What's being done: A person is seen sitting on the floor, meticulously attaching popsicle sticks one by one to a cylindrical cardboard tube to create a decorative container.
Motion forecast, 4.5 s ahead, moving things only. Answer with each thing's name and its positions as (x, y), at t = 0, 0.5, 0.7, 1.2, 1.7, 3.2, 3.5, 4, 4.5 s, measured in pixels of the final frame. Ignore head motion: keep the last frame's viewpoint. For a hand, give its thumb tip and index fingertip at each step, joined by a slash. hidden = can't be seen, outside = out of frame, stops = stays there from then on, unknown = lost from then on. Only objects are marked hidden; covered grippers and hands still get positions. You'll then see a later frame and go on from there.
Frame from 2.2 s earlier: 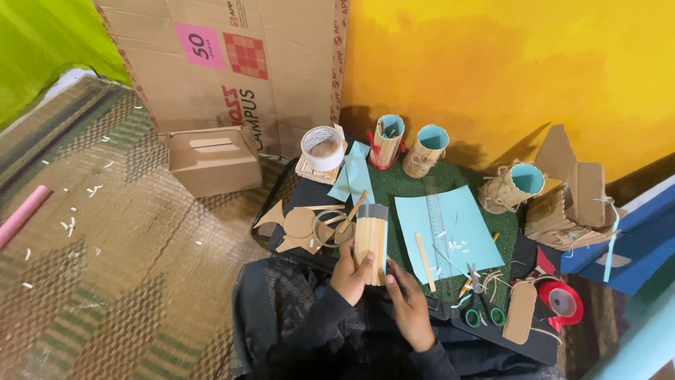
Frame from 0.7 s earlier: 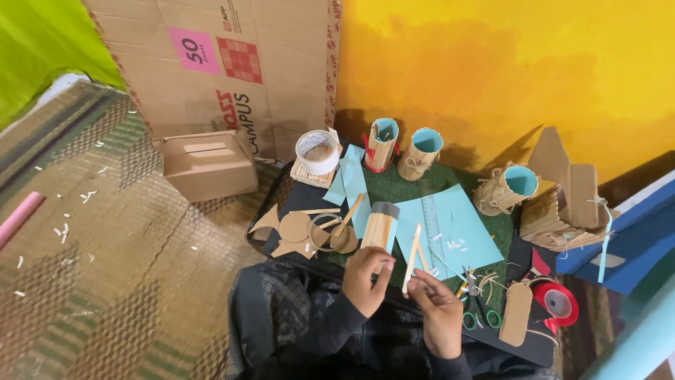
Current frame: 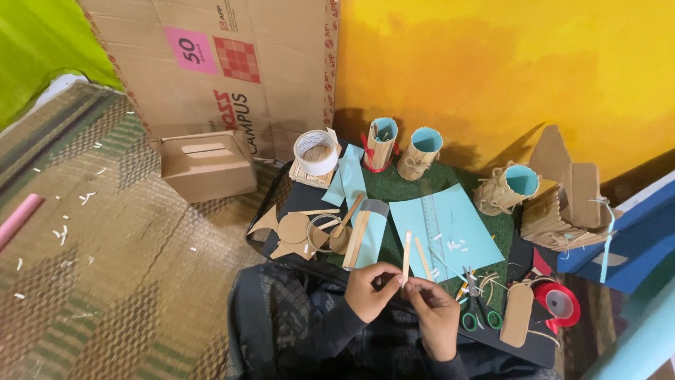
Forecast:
wooden popsicle stick: (406, 261) (404, 263) (403, 265) (399, 263) (385, 255) (400, 283) (391, 267) stops
left hand: (399, 280)/(401, 277) (399, 283)/(399, 279) (399, 285)/(398, 282) (398, 283)/(395, 281) (388, 273)/(385, 273) (379, 282)/(379, 279) (388, 279)/(377, 248) (397, 285)/(395, 285) (396, 287)/(393, 287)
right hand: (410, 291)/(408, 281) (407, 291)/(409, 288) (406, 290)/(408, 290) (409, 292)/(411, 286) (398, 290)/(399, 285) (427, 296)/(419, 284) (421, 292)/(414, 285) (407, 294)/(401, 289) (403, 298)/(400, 293)

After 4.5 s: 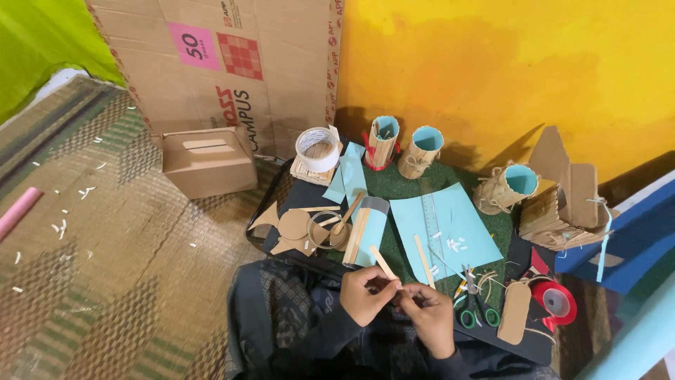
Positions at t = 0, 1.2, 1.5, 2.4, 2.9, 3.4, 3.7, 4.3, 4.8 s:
wooden popsicle stick: (386, 268) (387, 269) (387, 270) (384, 274) (422, 284) (409, 274) (399, 264) (383, 247) (381, 247)
left hand: (396, 286)/(393, 286) (396, 286)/(392, 285) (395, 286)/(392, 285) (380, 287)/(390, 288) (394, 292)/(400, 298) (360, 251)/(355, 235) (373, 258)/(358, 233) (371, 257)/(368, 230) (372, 256)/(368, 229)
right hand: (403, 296)/(399, 292) (402, 296)/(398, 290) (405, 295)/(400, 286) (471, 254)/(483, 229) (428, 281)/(420, 281) (413, 281)/(410, 268) (403, 267)/(401, 261) (387, 249)/(387, 245) (386, 248)/(386, 243)

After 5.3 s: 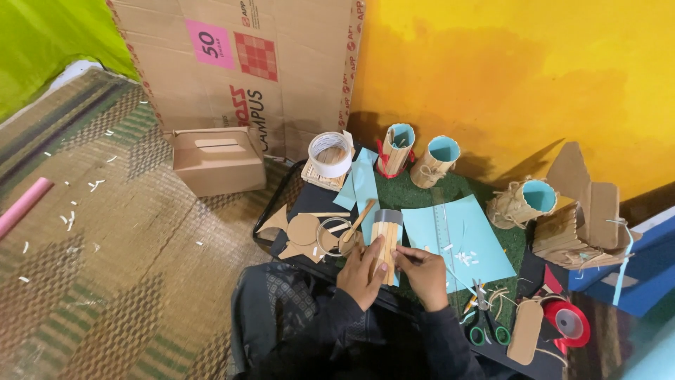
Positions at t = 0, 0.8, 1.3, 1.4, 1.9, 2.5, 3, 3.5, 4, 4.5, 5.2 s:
wooden popsicle stick: (449, 278) (449, 278) (449, 278) (449, 278) (449, 278) (449, 278) (449, 278) (449, 278) (449, 296) (454, 293) (428, 312)
left hand: (385, 265)/(380, 237) (388, 264)/(381, 234) (381, 265)/(380, 237) (380, 264)/(384, 239) (384, 265)/(386, 239) (388, 265)/(393, 241) (388, 254)/(394, 229) (389, 246)/(391, 230) (387, 270)/(375, 239) (398, 284)/(379, 248) (412, 307)/(412, 305)
right hand: (396, 255)/(397, 251) (395, 256)/(397, 251) (393, 261)/(392, 256) (397, 266)/(391, 251) (386, 283)/(388, 264) (399, 290)/(394, 270) (400, 289)/(394, 271) (404, 303)/(392, 269) (451, 303)/(453, 294) (451, 304)/(455, 294) (419, 317)/(419, 306)

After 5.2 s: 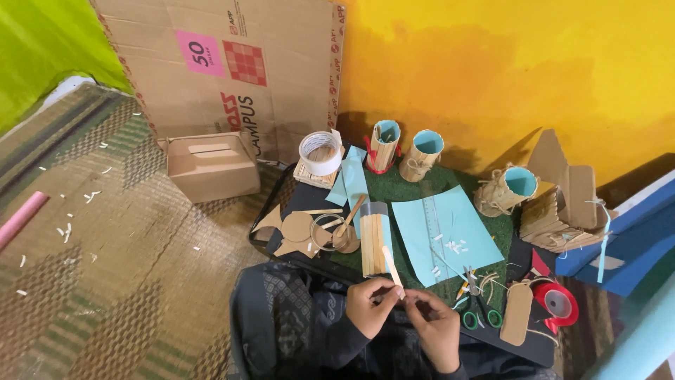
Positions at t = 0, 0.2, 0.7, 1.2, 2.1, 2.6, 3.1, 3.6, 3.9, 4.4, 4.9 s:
wooden popsicle stick: (393, 272) (393, 272) (388, 275) (388, 280) (382, 270) (380, 272) (393, 271) (395, 298) (389, 283) (378, 282) (377, 287)
left hand: (399, 293)/(398, 291) (399, 293)/(398, 292) (396, 295)/(394, 294) (395, 298)/(396, 296) (388, 284)/(387, 285) (388, 286)/(386, 284) (383, 293)/(386, 291) (385, 303)/(384, 299) (397, 301)/(396, 284) (395, 296)/(392, 293) (396, 297)/(393, 293)
right hand: (407, 304)/(407, 294) (405, 307)/(406, 297) (401, 308)/(400, 299) (401, 306)/(404, 302) (416, 302)/(415, 296) (406, 302)/(406, 301) (464, 257)/(471, 257) (426, 304)/(422, 289) (420, 304)/(420, 293) (404, 304)/(405, 298) (401, 304)/(406, 302)

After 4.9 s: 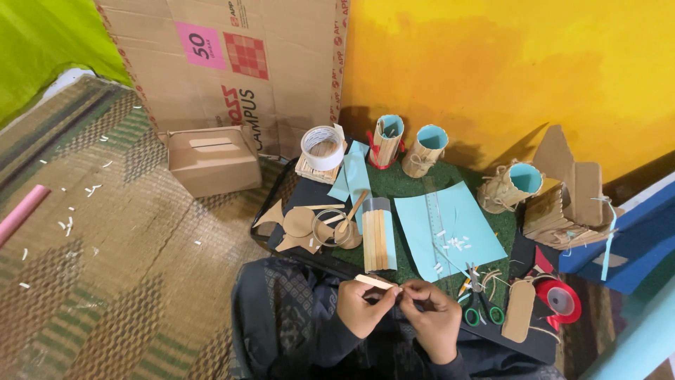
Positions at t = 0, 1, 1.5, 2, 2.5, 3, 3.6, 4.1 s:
wooden popsicle stick: (378, 283) (392, 284) (397, 288) (413, 247) (387, 241) stops
left hand: (396, 293)/(393, 289) (394, 291)/(395, 297) (397, 292)/(398, 301) (380, 241)/(366, 226) (379, 236)/(370, 214) stops
right hand: (401, 300)/(406, 298) (471, 250)/(483, 231) (405, 288)/(392, 278) (419, 249)/(415, 242) (391, 245)/(392, 235) (391, 241)/(392, 234) stops

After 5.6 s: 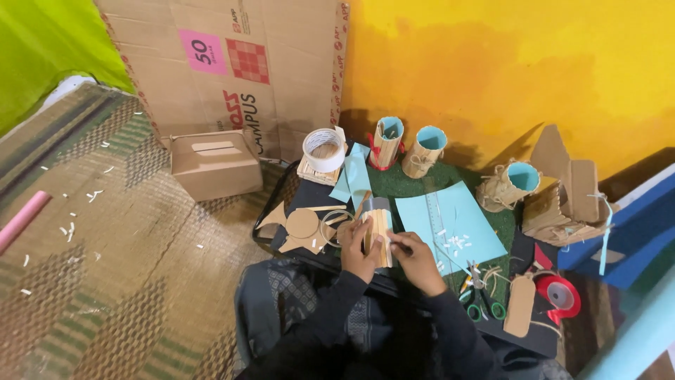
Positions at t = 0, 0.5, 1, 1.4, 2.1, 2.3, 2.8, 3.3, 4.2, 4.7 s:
blue tube with gray top, partly covered in popsicle sticks: (378, 232) (384, 246) (399, 301) (405, 326) (410, 346) (407, 352) (397, 343) (395, 334) (383, 333) (385, 337)
wooden popsicle stick: (386, 239) (389, 253) (398, 313) (403, 338) hidden hidden hidden hidden hidden hidden
green-handled scissors: (481, 296) (481, 296) (481, 296) (481, 296) (481, 296) (481, 296) (481, 296) (481, 296) (493, 301) (467, 346)
left hand: (381, 236)/(371, 216) (383, 251)/(366, 227) (388, 316)/(384, 281) (392, 342)/(388, 302) (411, 357)/(403, 304) (407, 345)/(408, 321) (391, 334)/(392, 310) (392, 318)/(393, 307) (382, 315)/(385, 304) (388, 326)/(382, 300)
right hand: (391, 247)/(389, 237) (391, 275)/(408, 253) (395, 345)/(418, 298) (399, 374)/(425, 325) outside/(432, 345) outside/(431, 351) outside/(418, 345) outside/(414, 338) (503, 318)/(501, 297) (462, 366)/(467, 314)

